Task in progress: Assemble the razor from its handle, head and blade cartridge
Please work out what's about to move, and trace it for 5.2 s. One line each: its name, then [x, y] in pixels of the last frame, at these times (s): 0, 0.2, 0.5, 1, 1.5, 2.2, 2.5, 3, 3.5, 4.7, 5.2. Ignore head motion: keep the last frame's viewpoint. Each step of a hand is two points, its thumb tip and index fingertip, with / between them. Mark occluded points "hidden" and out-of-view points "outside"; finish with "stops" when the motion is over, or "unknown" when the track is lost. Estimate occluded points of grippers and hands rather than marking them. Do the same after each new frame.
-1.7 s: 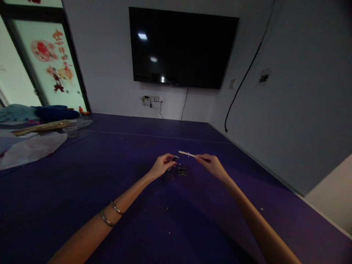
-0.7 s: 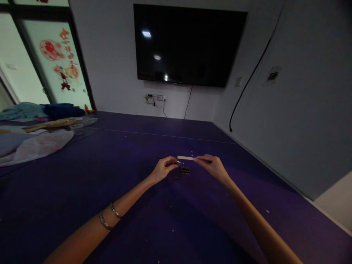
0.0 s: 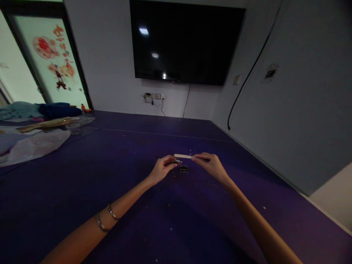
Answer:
razor handle: [175, 161] [175, 162] [176, 161] [176, 163] [176, 162] [176, 164] [176, 164] [176, 165] [170, 166] [172, 158] [173, 160]
white toothbrush: [188, 157] [187, 158] [190, 157] [189, 159] [191, 157] [191, 160] [191, 159] [191, 160] [192, 152] [185, 170] [186, 171]
right hand: [194, 159]/[192, 158] [194, 160]/[192, 159] [197, 159]/[194, 158] [197, 160]/[194, 160] [198, 159]/[195, 159] [197, 161]/[194, 162] [198, 160]/[195, 160] [198, 160]/[195, 161] [196, 160]/[193, 157] [187, 176]/[185, 166] [187, 179]/[185, 168]

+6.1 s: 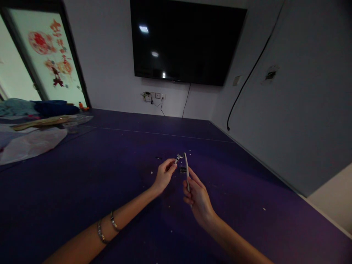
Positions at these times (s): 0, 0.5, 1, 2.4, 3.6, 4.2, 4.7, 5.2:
razor handle: [175, 162] [175, 162] [175, 161] [174, 161] [174, 165] [175, 166] [179, 173] [178, 174]
white toothbrush: [188, 172] [186, 174] [183, 179] [202, 152] [193, 163] stops
left hand: [177, 164]/[178, 162] [177, 164]/[178, 162] [177, 164]/[178, 161] [177, 164]/[178, 159] [177, 164]/[178, 159] [177, 164]/[179, 160] [182, 168]/[185, 167] [181, 168]/[185, 168]
right hand: [187, 180]/[186, 170] [186, 181]/[186, 170] [185, 184]/[185, 174] [204, 160]/[203, 150] [198, 168]/[193, 162] stops

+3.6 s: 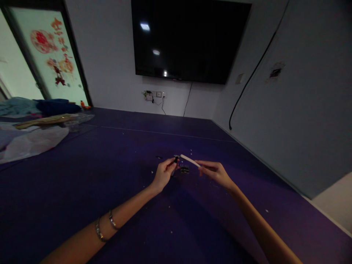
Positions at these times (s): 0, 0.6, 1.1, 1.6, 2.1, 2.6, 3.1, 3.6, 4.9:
razor handle: [174, 164] [176, 165] [179, 173] [179, 174] [178, 173] [178, 170] [176, 168] stops
white toothbrush: [194, 163] [193, 162] [193, 162] [194, 162] [193, 160] [196, 157] [191, 164] [190, 164] [197, 154]
left hand: [177, 164]/[179, 159] [178, 164]/[180, 159] [182, 168]/[185, 167] [182, 168]/[186, 168] [181, 167]/[185, 167] [182, 166]/[183, 165] [179, 166]/[183, 165] [179, 166]/[182, 166] [179, 163]/[180, 162]
right hand: [199, 168]/[194, 162] [199, 168]/[194, 162] [199, 168]/[194, 161] [200, 168]/[194, 162] [200, 167]/[195, 161] [203, 164]/[198, 157] [203, 171]/[195, 164] [201, 171]/[192, 164] [201, 161]/[194, 161]

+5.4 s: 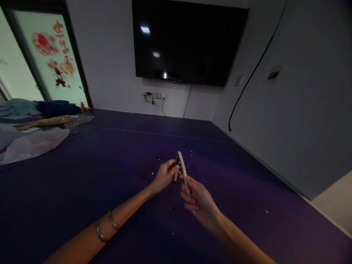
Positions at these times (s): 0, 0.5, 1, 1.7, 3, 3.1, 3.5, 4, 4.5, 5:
white toothbrush: [184, 170] [180, 175] [181, 172] [179, 179] [187, 170] [192, 159] [190, 156] [187, 164] stops
left hand: [179, 166]/[181, 163] [179, 167]/[181, 163] [179, 167]/[180, 164] [178, 165]/[179, 163] [178, 165]/[178, 163] [178, 165]/[177, 165] [177, 168]/[179, 171] [177, 170]/[179, 174] [178, 172]/[179, 174] [178, 173]/[179, 174]
right hand: [186, 179]/[182, 180] [182, 183]/[178, 184] [181, 182]/[176, 184] [181, 187]/[176, 189] [188, 179]/[185, 182] [192, 169]/[190, 171] [196, 159]/[193, 158] [193, 164]/[189, 166] [193, 165]/[190, 168] [195, 165]/[192, 169]

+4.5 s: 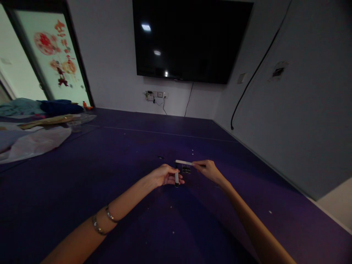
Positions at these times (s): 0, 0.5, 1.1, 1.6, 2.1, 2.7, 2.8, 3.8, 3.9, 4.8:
razor handle: [177, 175] [177, 176] [177, 176] [177, 177] [177, 177] [176, 177] [176, 175] [172, 165] stops
white toothbrush: [188, 163] [189, 164] [187, 162] [188, 162] [189, 163] [191, 161] [192, 159] [182, 183] [180, 183] [178, 184]
left hand: [179, 171]/[180, 173] [179, 172]/[180, 173] [180, 173]/[180, 174] [180, 174]/[181, 174] [180, 174]/[180, 174] [181, 173]/[180, 172] [180, 171]/[179, 170] [176, 160]/[177, 159] [177, 160]/[177, 159] [176, 164]/[176, 161]
right hand: [194, 164]/[192, 167] [196, 164]/[193, 168] [194, 164]/[191, 166] [194, 164]/[192, 167] [195, 164]/[194, 169] [197, 163]/[194, 164] [197, 162]/[194, 161] [180, 176]/[182, 179] [180, 176]/[181, 177] [190, 167]/[188, 167]

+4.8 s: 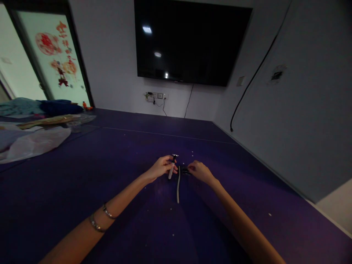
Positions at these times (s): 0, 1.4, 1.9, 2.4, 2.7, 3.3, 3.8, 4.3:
razor blade cartridge: [185, 169] [184, 171] [185, 164] [184, 160] [182, 155] stops
left hand: [176, 165]/[176, 163] [176, 167]/[176, 165] [177, 168]/[176, 166] [179, 170]/[175, 166] [181, 170]/[179, 167] stops
right hand: [190, 168]/[187, 169] [189, 170]/[187, 171] [191, 165]/[187, 164] [189, 162]/[185, 158] [187, 159]/[183, 154] stops

